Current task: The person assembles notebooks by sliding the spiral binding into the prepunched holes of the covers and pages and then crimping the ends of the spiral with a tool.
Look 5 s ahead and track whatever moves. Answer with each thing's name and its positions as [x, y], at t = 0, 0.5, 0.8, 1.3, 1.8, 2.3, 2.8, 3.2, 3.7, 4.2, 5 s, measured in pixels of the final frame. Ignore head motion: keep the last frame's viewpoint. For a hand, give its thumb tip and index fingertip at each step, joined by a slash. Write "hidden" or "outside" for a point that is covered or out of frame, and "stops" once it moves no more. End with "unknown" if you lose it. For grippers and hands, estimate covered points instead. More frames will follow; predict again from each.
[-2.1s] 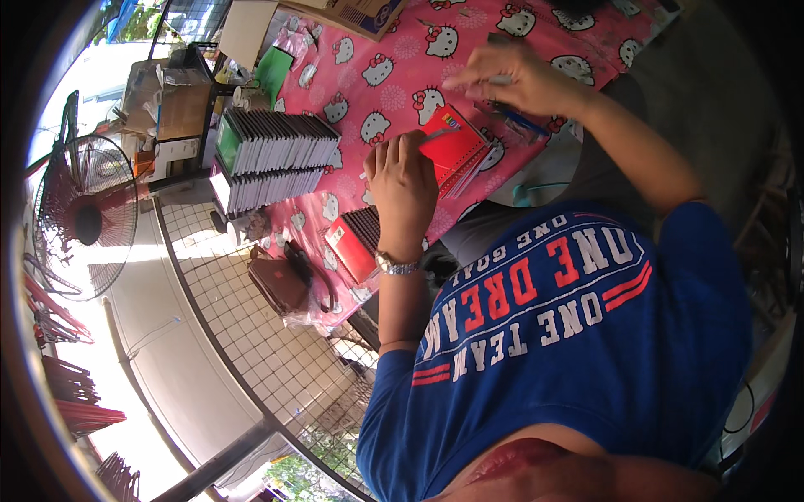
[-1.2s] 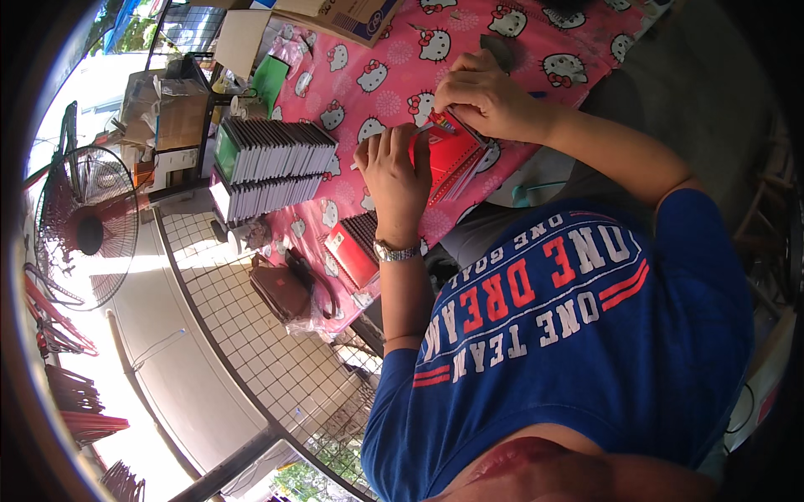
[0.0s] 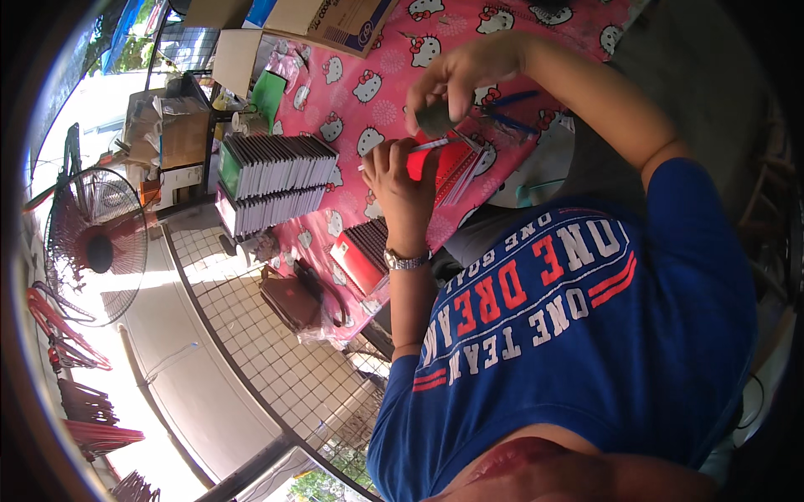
red notebook: [421, 154] [420, 154] [416, 155] [415, 151] [407, 142] [410, 139] [410, 132] [373, 151] [355, 259] [355, 262] [352, 265]
red notebook: [451, 167] [451, 167] [451, 167] [451, 167] [451, 167] [451, 167] [451, 167] [451, 167] [451, 167] [451, 167] [419, 159]
dark stone block: [436, 119] [439, 107] [410, 119] [450, 63] [484, 53] stops
blue-handled pliers: [505, 110] [505, 110] [505, 110] [505, 110] [497, 121] [464, 128] [422, 184] [427, 177] [508, 111] stops
wire spiral coil: [426, 146] [429, 142] [420, 140] [411, 134] [400, 121] [401, 122] [402, 121] [382, 139] hidden hidden hidden
left hand: [435, 153]/[411, 142] [443, 151]/[415, 135] [409, 159]/[386, 144] [399, 152]/[383, 147] [386, 154]/[375, 152] [390, 159]/[385, 160] [391, 164]/[387, 160] [371, 189]/[360, 178] [347, 241]/[325, 234] [337, 249]/[320, 247] [453, 186]/[449, 166]
right hand: [449, 119]/[411, 122] [463, 121]/[440, 113] [429, 119]/[395, 128] [465, 73]/[450, 58] [516, 136]/[500, 102] [491, 132]/[476, 75] [452, 196]/[415, 159] [453, 193]/[413, 160] [492, 64]/[491, 53] [514, 14]/[514, 5] [457, 99]/[438, 90]

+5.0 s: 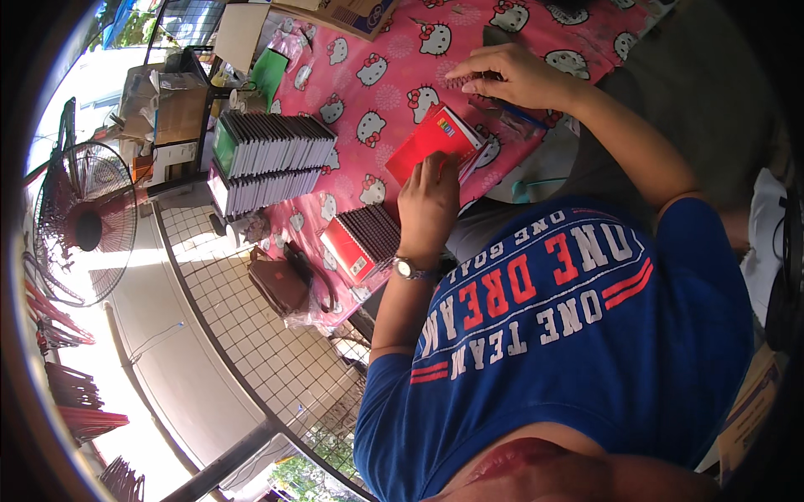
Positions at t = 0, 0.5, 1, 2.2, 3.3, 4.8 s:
dark stone block: [500, 38] [500, 38] [500, 38] [500, 38] [494, 51] [400, 119]
wire spiral coil: [457, 83] [445, 110] [436, 117] [437, 133] [445, 137] [420, 139]
left hand: [455, 176]/[452, 156] [422, 133]/[416, 116] [434, 138]/[427, 124] [441, 137]/[426, 128] [436, 143]/[429, 129] [403, 155]/[387, 146]
right hand: [467, 89]/[448, 78] [463, 138]/[451, 101] [460, 115]/[435, 112] [450, 131]/[464, 139] [496, 65]/[478, 45] [416, 116]/[386, 132]

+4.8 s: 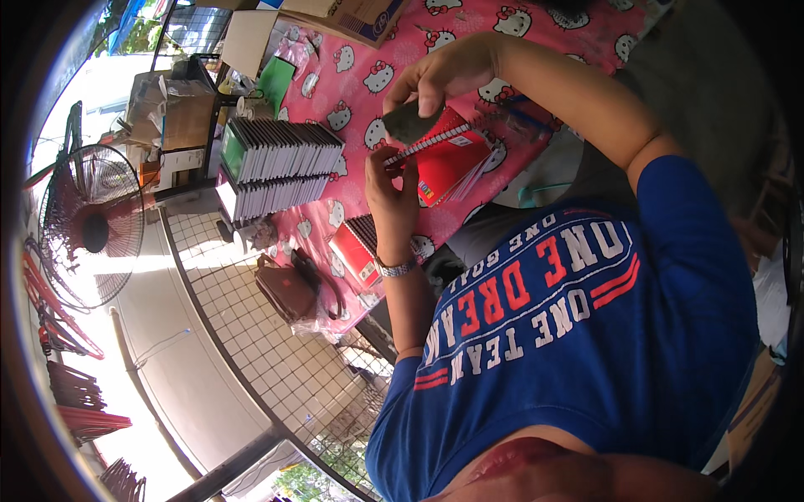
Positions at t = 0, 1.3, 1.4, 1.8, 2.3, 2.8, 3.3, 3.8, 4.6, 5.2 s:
red notebook: [430, 161] [422, 124] [422, 124] [337, 184] [318, 248] [353, 255] stops
red notebook: [461, 167] [461, 167] [461, 167] [461, 167] [461, 167] [461, 167] [446, 148] [431, 138] [435, 149] [437, 146]
dark stone block: [410, 120] [493, 55] stops
blue-handled pliers: [521, 114] [427, 166] [427, 164] [469, 116] [528, 114] stops
wire spiral coil: [428, 143] [407, 114] [407, 114] [343, 175] [301, 246] hidden hidden hidden hidden hidden
wire spiral coil: hidden hidden hidden hidden hidden hidden hidden [508, 24] [448, 137] [445, 138]
left hand: [412, 159]/[395, 150] [392, 157]/[385, 150] [393, 157]/[386, 150] [330, 221]/[324, 214] [310, 283]/[298, 277] [363, 285]/[356, 286] [432, 140]/[421, 125] [413, 139]/[404, 126] [439, 150]/[430, 141] [441, 150]/[431, 143]
right hand: [425, 118]/[395, 135] [443, 185]/[420, 150] [440, 182]/[421, 150] [470, 136]/[452, 107] [525, 81]/[519, 65] outside [507, 3]/outside [512, 28]/[512, 22] [474, 128]/[452, 125] [475, 122]/[448, 124]

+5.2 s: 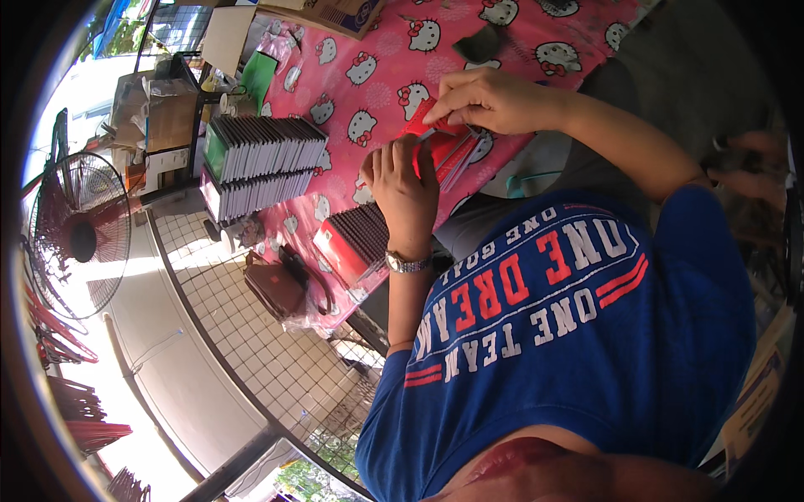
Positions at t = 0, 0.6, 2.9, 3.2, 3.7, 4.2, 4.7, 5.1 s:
red notebook: [418, 142] [417, 150] [421, 152] [419, 156] [418, 157] [413, 140] [411, 124] [409, 126]
dark stone block: [480, 44] [480, 44] [414, 121] [393, 116] [389, 132] [489, 57] stops
blue-handled pliers: [514, 105] [514, 105] [514, 105] [514, 105] [514, 105] [508, 108] [429, 166] [418, 172]
wire spiral coil: [428, 132] [428, 137] [418, 138] [412, 138] [414, 138] [391, 121] stops
left hand: [424, 144]/[414, 137] [444, 145]/[430, 129] [407, 155]/[390, 142] [393, 159]/[380, 149] [390, 158]/[375, 148] [374, 159]/[373, 155] [387, 161]/[386, 157] [388, 165]/[387, 162]
right hand: [458, 115]/[431, 118] [443, 132]/[428, 117] [441, 115]/[415, 116] [408, 114]/[375, 129] [412, 134]/[392, 140] [520, 121]/[509, 73] [445, 182]/[419, 143] [446, 186]/[418, 154]

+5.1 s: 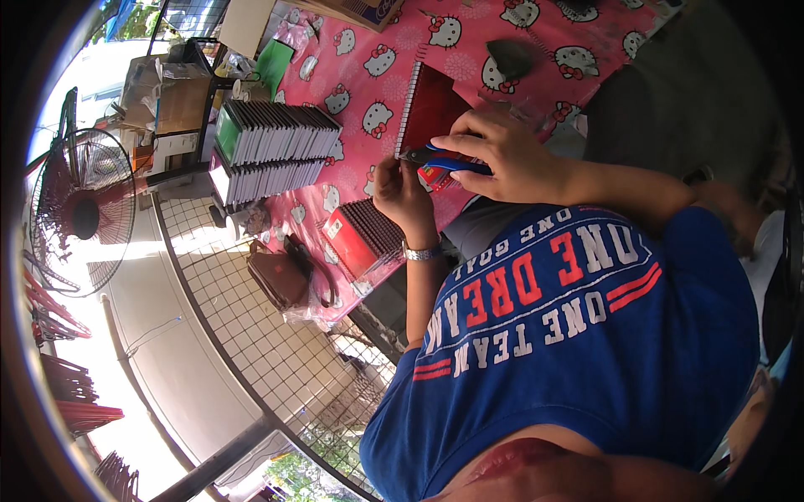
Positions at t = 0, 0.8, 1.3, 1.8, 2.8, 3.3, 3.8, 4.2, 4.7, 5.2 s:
red notebook: [430, 117] [351, 250] [347, 240] stops
red notebook: [466, 155] [466, 155] [466, 155] [451, 132] [430, 149] [449, 140] [448, 126] [449, 126] [453, 130] [452, 140]
dark stone block: [513, 56] [513, 56] [513, 56] [513, 56] [513, 56] [513, 56] [513, 56] [513, 56] [500, 58] [457, 99]
blue-handled pliers: [443, 158] [522, 107] [541, 103] stops
wire spiral coil: hidden hidden hidden hidden [449, 97] [453, 83] [453, 114] [453, 119] [463, 126] [456, 130]
left hand: [404, 156]/[403, 153] [324, 219]/[323, 217] [337, 231]/[324, 219] [439, 110]/[434, 94] [402, 172]/[374, 170] [456, 171]/[455, 150] [447, 133]/[439, 122] [453, 131]/[442, 114] [463, 136]/[454, 118] [455, 140]/[435, 126]
right hand: [463, 179]/[437, 145] [532, 110]/[521, 87] [537, 19]/[538, 8] [507, 17]/[501, 8] [442, 123]/[433, 80] [465, 93]/[446, 77] [471, 113]/[450, 110] [478, 125]/[463, 115] [488, 67]/[479, 47] [484, 116]/[454, 101]

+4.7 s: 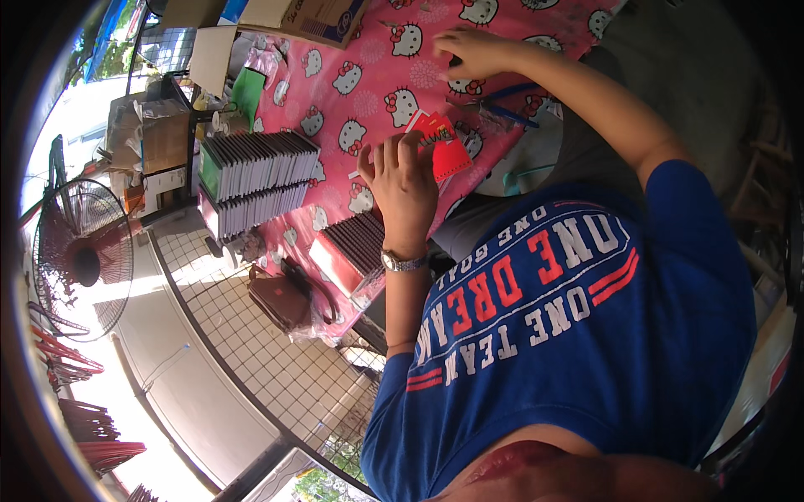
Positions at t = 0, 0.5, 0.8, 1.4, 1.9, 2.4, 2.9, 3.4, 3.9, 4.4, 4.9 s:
red notebook: [412, 149] [416, 158] [413, 157] [407, 155] [394, 132] [393, 128] [313, 212] [326, 267] stops
red notebook: [447, 152] [447, 152] [447, 152] [447, 152] [447, 152] [447, 152] [447, 152] [447, 152] [447, 152] [400, 168] [386, 176]
dark stone block: [459, 63] [415, 116] [413, 128] [388, 128] [461, 55] stops
blue-handled pliers: [504, 103] [504, 103] [504, 103] [504, 103] [500, 109] [413, 170] [462, 100] [498, 111] stops
wire spiral coil: [428, 139] [423, 144] [420, 142] [406, 141] [379, 124] [378, 124] [311, 203] hidden hidden hidden hidden
wire spiral coil: hidden hidden hidden hidden hidden hidden hidden hidden hidden [483, 15] [444, 99]
left hand: [429, 149]/[418, 133] [424, 153]/[402, 143] [424, 152]/[396, 141] [394, 158]/[374, 153] [373, 164]/[369, 156] [377, 166]/[364, 154] [314, 243]/[301, 236] [326, 295]/[321, 297] [343, 288]/[335, 292] [443, 180]/[439, 165] [428, 175]/[430, 164]
right hand: [449, 73]/[438, 54] [445, 127]/[416, 116] [435, 133]/[398, 132] [411, 121]/[376, 138] [508, 119]/[491, 80] [431, 183]/[392, 155] [469, 119]/[448, 88] [481, 29]/[476, 20] outside [480, 22]/[458, 4] [456, 101]/[435, 91]

